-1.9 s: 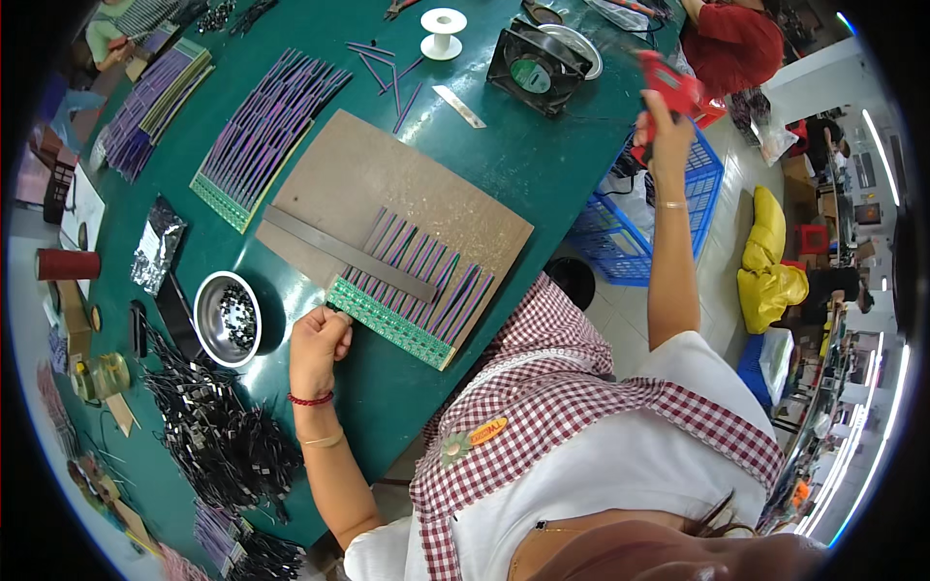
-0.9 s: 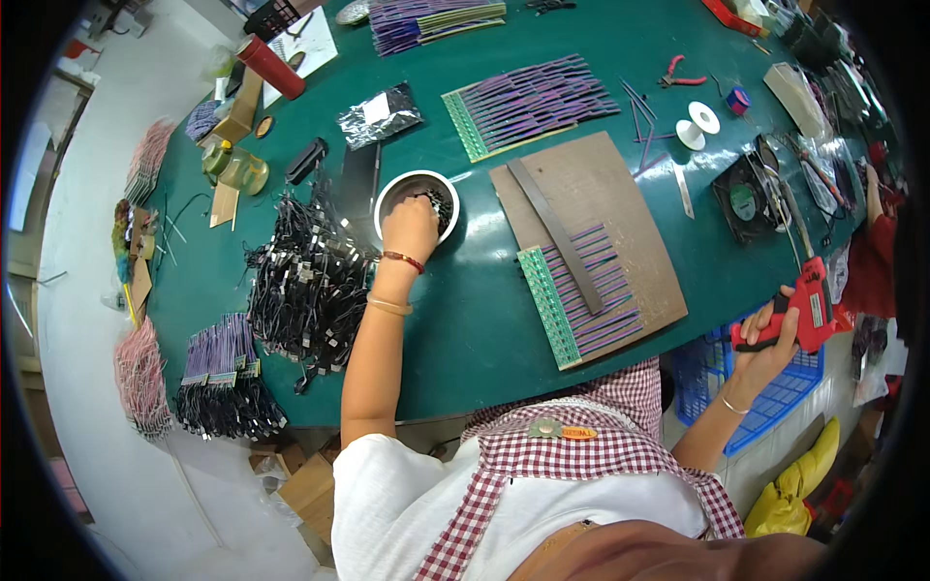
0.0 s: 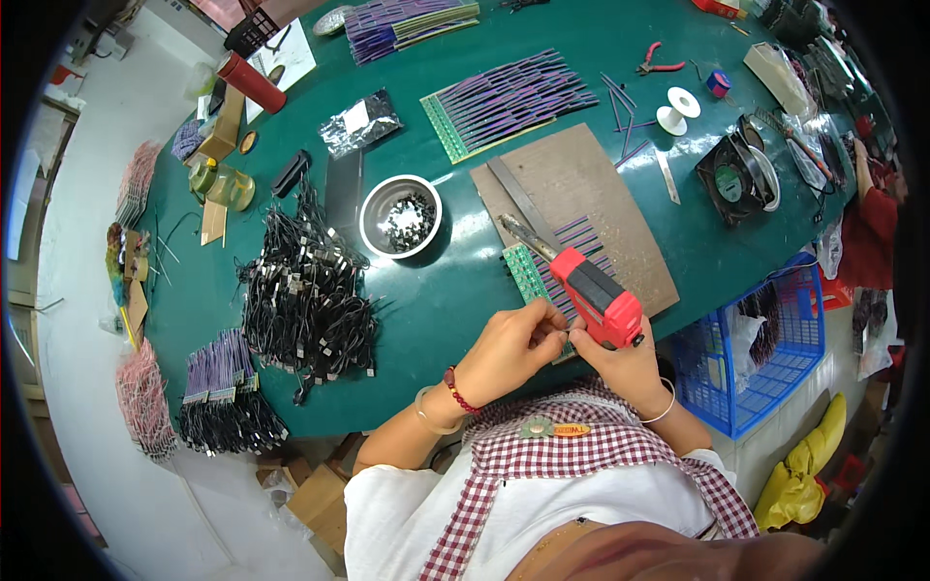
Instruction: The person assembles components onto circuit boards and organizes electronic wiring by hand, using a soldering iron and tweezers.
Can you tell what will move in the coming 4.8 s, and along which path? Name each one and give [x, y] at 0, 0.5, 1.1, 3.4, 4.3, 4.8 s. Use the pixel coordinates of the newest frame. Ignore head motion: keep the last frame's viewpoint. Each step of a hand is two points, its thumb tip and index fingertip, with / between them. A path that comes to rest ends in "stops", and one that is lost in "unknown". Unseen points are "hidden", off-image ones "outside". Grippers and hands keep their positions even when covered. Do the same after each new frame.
red soldering gun: [597, 296] [641, 286] [642, 329] [656, 333] [679, 323] [650, 298]
left hand: [562, 336]/[555, 332] [516, 303]/[514, 310] [515, 281]/[510, 289] [517, 280]/[511, 290] [420, 223]/[411, 222] [526, 301]/[529, 298]
right hand: [573, 335]/[583, 310] [604, 319]/[603, 313] [616, 359]/[619, 345] [627, 360]/[629, 345] [658, 346]/[647, 319] [605, 334]/[613, 298]

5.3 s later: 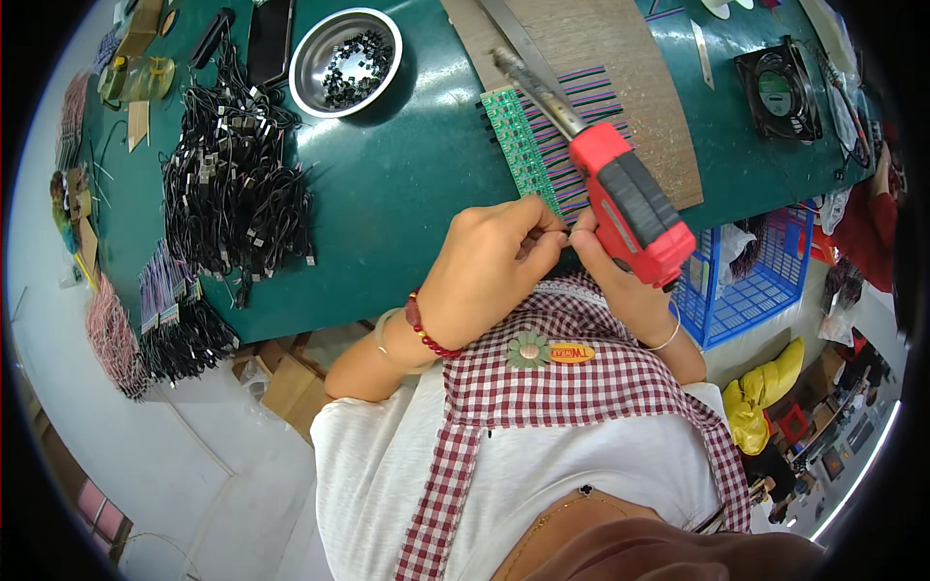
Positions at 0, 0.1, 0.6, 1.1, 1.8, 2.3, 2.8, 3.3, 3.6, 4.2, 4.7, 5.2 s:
red soldering gun: [629, 202] [605, 210] [687, 219] [657, 247] [653, 245] [657, 245] [668, 248] [690, 247] [701, 242] [714, 229] [652, 209] [639, 207]
left hand: [557, 233]/[549, 225] [547, 241]/[537, 235] [497, 157]/[491, 167] [501, 153]/[490, 163] [500, 152]/[489, 162] [501, 152]/[490, 162] [504, 151]/[490, 163] [428, 90]/[421, 102] [371, 71]/[361, 67] [348, 69]/[349, 66] [567, 242]/[565, 241] [545, 227]/[537, 232]
right hand: [577, 242]/[588, 209] [570, 245]/[584, 200] [640, 242]/[642, 208] [623, 270]/[625, 256] [620, 265]/[621, 261] [623, 271]/[623, 247] [627, 274]/[629, 262] [651, 266]/[648, 232] [665, 261]/[659, 225] [681, 251]/[668, 213] [584, 254]/[593, 210] [583, 242]/[585, 233]

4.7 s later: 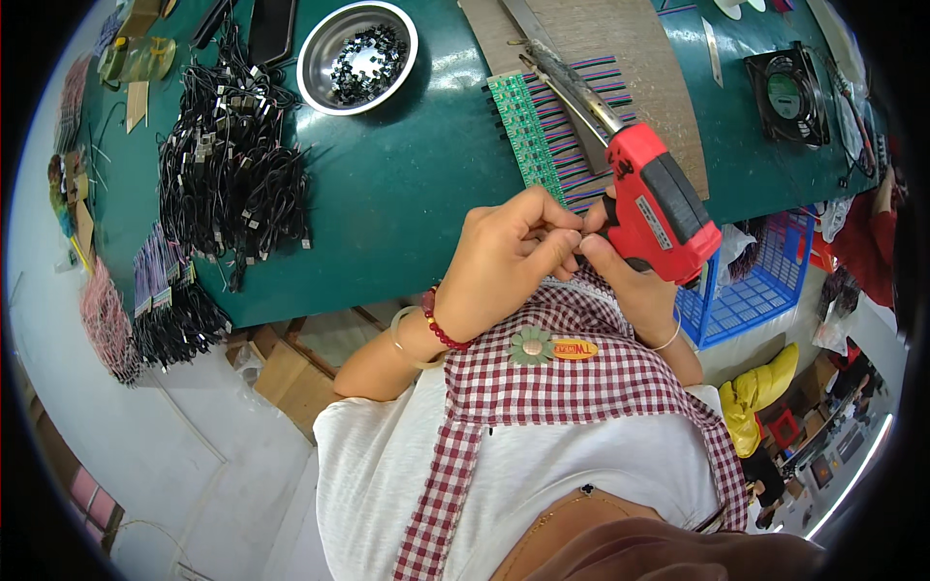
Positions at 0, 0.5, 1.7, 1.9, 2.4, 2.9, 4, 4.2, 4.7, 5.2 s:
red soldering gun: [658, 202] [645, 200] [661, 252] [655, 253] [659, 254] [678, 258] [717, 241] [721, 230] [651, 185] [679, 211]
left hand: [571, 232]/[569, 230] [549, 216]/[540, 221] [509, 153]/[499, 158] [509, 151]/[498, 158] [509, 151]/[498, 158] [509, 149]/[499, 159] [362, 49]/[357, 48] [376, 60]/[381, 57] [562, 227]/[562, 216] [509, 170]/[504, 178]
right hand: [587, 245]/[599, 200] [587, 232]/[589, 224] [624, 268]/[627, 269] [622, 269]/[625, 270] [624, 273]/[626, 272] [630, 281]/[633, 263] [675, 255]/[675, 222] [671, 247]/[671, 212] [580, 233]/[594, 183] [620, 241]/[634, 200]

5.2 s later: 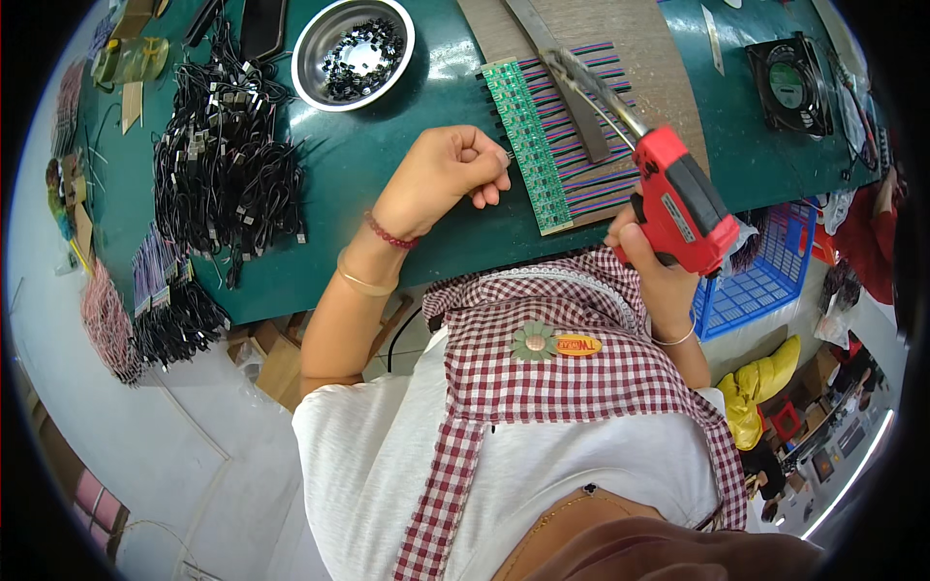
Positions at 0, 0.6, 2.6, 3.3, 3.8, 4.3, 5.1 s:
red soldering gun: [682, 200] [671, 253] [683, 259] [713, 254] [722, 244] [702, 208] [633, 222]
left hand: [506, 159]/[502, 167] [512, 151]/[503, 160] [513, 149]/[502, 156] [371, 51]/[359, 55] [378, 55]/[367, 51] [534, 201]/[535, 188] [560, 253]/[557, 253]
right hand: [621, 231]/[635, 188] [633, 279]/[630, 261] [643, 281]/[640, 252] [680, 272]/[668, 232] [696, 263]/[677, 224] [636, 238]/[646, 190] [572, 254]/[581, 226]

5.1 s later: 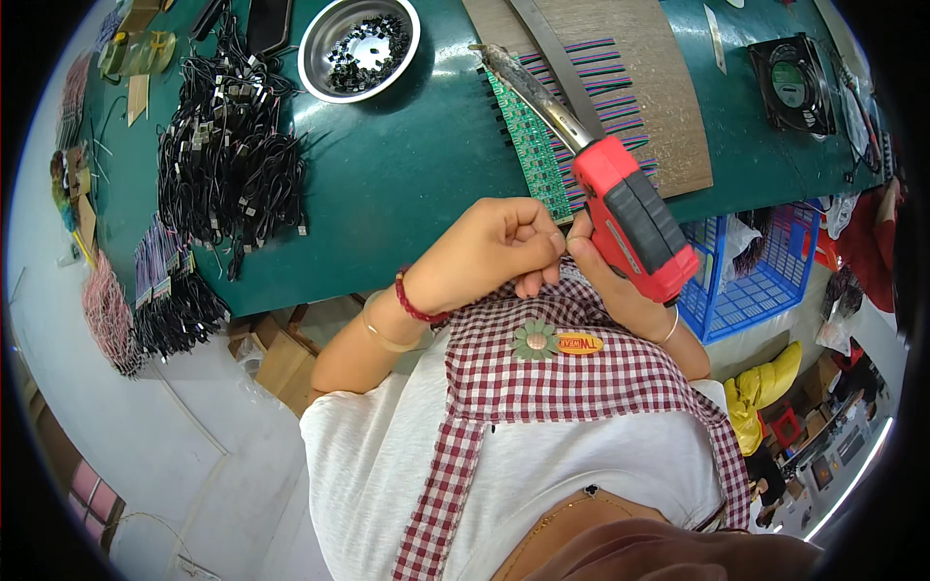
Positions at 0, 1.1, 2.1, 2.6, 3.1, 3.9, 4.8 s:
red soldering gun: [632, 218] [668, 210] [669, 260] [665, 265] [668, 260] [685, 265] [713, 253]
left hand: [558, 248]/[555, 248] [514, 189]/[511, 195] [513, 158]/[504, 167] [511, 160]/[505, 165] [512, 161]/[507, 166] [510, 160]/[504, 166] [375, 47]/[361, 52]
right hand: [571, 250]/[579, 222] [607, 238]/[608, 227] [627, 284]/[627, 276] [629, 285]/[629, 285] [630, 285]/[627, 262] [644, 286]/[639, 283] [682, 268]/[669, 233]

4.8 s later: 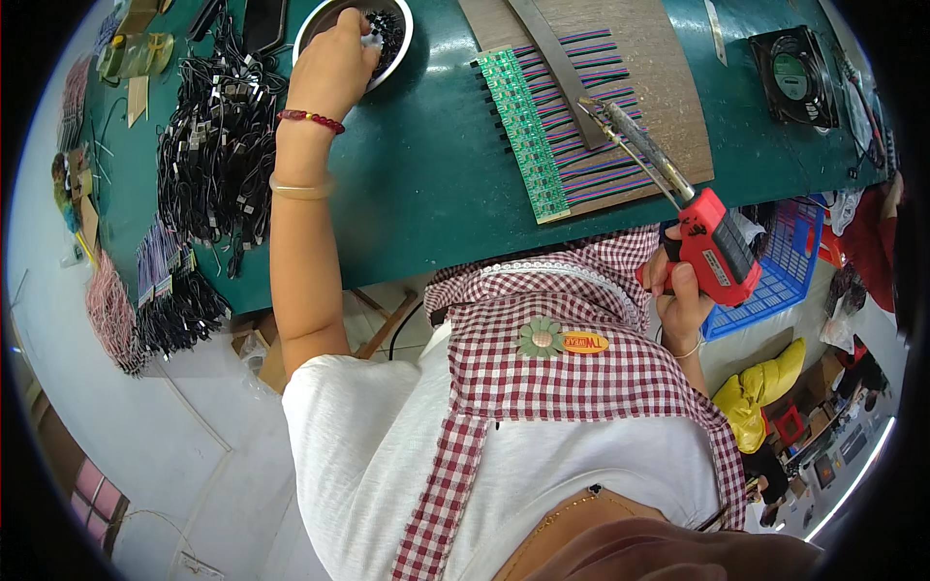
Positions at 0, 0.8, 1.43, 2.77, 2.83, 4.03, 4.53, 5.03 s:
red soldering gun: [715, 248] [725, 239] [701, 198] [684, 254] [683, 259] [671, 264] [674, 270] [689, 268]
left hand: [370, 43]/[357, 49] [359, 36]/[351, 32] [486, 147]/[497, 136] [514, 163]/[504, 171] [514, 163]/[503, 170] [516, 161]/[500, 169] [516, 159]/[500, 168] [516, 164]/[503, 175]
right hand: [683, 264]/[670, 228] [690, 258]/[679, 213] [625, 228]/[647, 178] [646, 274]/[644, 238] [643, 280]/[641, 244] [634, 283]/[633, 277] [632, 291]/[632, 276] [647, 286]/[644, 251]

